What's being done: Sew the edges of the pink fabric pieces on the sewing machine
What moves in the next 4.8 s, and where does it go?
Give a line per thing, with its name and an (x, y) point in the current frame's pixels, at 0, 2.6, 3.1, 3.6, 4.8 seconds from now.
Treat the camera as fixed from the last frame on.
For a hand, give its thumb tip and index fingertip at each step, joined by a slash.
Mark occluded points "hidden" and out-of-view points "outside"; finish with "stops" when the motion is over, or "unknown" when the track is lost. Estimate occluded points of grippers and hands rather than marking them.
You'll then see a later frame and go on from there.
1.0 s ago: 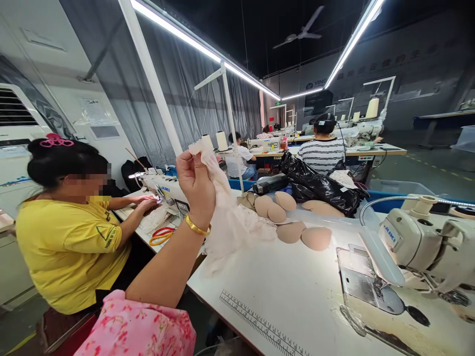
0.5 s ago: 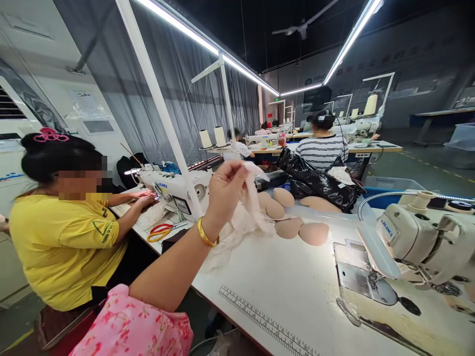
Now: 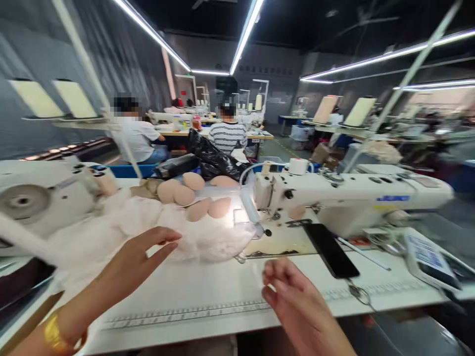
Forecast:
pale pink lace piece: (217, 240) (188, 276) (194, 270) (226, 274) hidden
left hand: (181, 240)/(182, 236) (196, 249)/(195, 258) (136, 191)/(126, 180) (210, 269)/(206, 273) unknown

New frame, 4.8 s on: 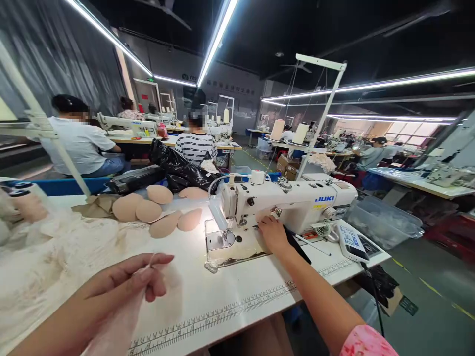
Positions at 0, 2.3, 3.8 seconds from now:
pale pink lace piece: hidden (190, 266) (186, 302)
dark metal thread snips: (263, 227) (265, 244) (265, 244)
right hand: (264, 227)/(260, 229) (258, 271)/(252, 265) (196, 279)/(194, 275)

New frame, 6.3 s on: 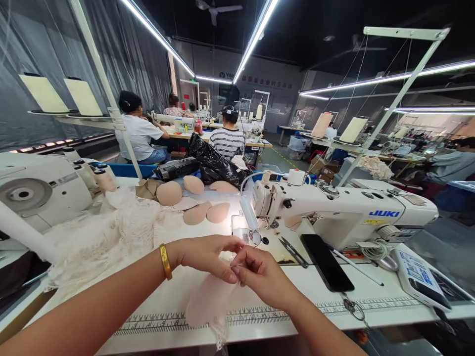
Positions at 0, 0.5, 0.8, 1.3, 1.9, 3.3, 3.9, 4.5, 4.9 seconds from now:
pale pink lace piece: (219, 311) (221, 260) (239, 245) (245, 250) (245, 247) (239, 227) (221, 262) (226, 274) (230, 274)
plain pink lining piece: (209, 297) (222, 253) (241, 240) (246, 243) (246, 241) (241, 225) (231, 261) (237, 275) (240, 274)
left hand: (235, 284)/(248, 259) (210, 247)/(206, 255) (224, 249)/(229, 257) (240, 247)/(238, 255) (243, 247)/(247, 251) (236, 232)/(240, 237) (223, 262)/(230, 262) (223, 256)/(227, 253) (229, 253)/(230, 252)
right hand: (232, 266)/(236, 271) (244, 251)/(234, 254) (250, 249)/(245, 255) (260, 251)/(251, 256) (259, 251)/(248, 250) (269, 240)/(266, 245) (239, 271)/(244, 249) (248, 278)/(257, 254) (248, 278)/(259, 255)

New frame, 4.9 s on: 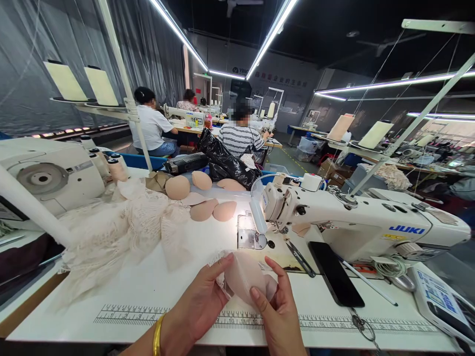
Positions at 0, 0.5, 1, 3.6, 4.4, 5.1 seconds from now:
pale pink lace piece: (236, 275) (243, 300) (254, 283) (261, 255) (255, 246) (258, 249)
plain pink lining piece: (246, 277) (253, 278) (256, 254) (245, 224) (256, 252) (261, 253)
left hand: (237, 254)/(238, 252) (235, 292)/(238, 303) (241, 264)/(247, 276) unknown
right hand: (255, 282)/(266, 258) (259, 264)/(255, 269) unknown

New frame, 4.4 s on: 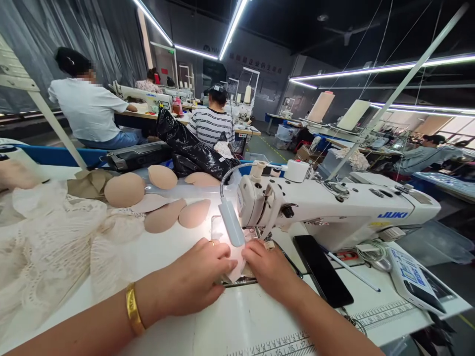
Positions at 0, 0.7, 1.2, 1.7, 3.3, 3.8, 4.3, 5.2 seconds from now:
pale pink lace piece: (233, 257) (239, 258) (238, 256) (237, 255) (225, 242) (214, 224) (217, 230) (217, 230)
pale pink lace piece: (114, 257) (114, 257) (114, 257) (114, 257) (114, 257) (114, 257) (114, 257) (151, 341)
plain pink lining piece: (235, 264) (242, 264) (241, 265) (240, 262) (223, 235) (218, 222) (219, 232) (219, 232)
left hand: (219, 279)/(224, 280) (224, 264)/(236, 276) unknown
right hand: (253, 257)/(241, 259) (243, 264)/(241, 261) (258, 254)/(240, 250) (258, 254)/(237, 244) (253, 265)/(245, 272) (255, 260)/(239, 256) (261, 248)/(256, 249) (165, 330)/(170, 335)

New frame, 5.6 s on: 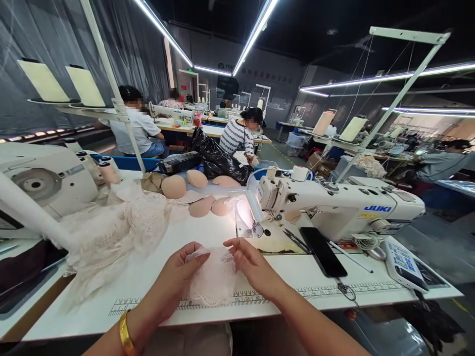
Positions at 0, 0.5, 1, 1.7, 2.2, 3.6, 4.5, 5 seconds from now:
pale pink lace piece: (212, 275) (217, 258) (215, 254) (223, 267) (226, 269) (245, 247) (242, 231) (243, 231)
plain pink lining piece: hidden (220, 206) (218, 203) (225, 253) (228, 267) (251, 234) (250, 223) (249, 222)
left hand: (214, 250)/(207, 258) (211, 226)/(211, 222) (218, 197)/(219, 198) (218, 240)/(213, 244) (226, 273)/(227, 260) (243, 236)/(243, 244) (253, 231)/(249, 236) (252, 229)/(248, 234)
right hand: (230, 251)/(223, 247) (230, 237)/(232, 247) (230, 234)/(232, 246) (233, 241)/(235, 246) (240, 266)/(234, 257) (262, 239)/(254, 240) stops

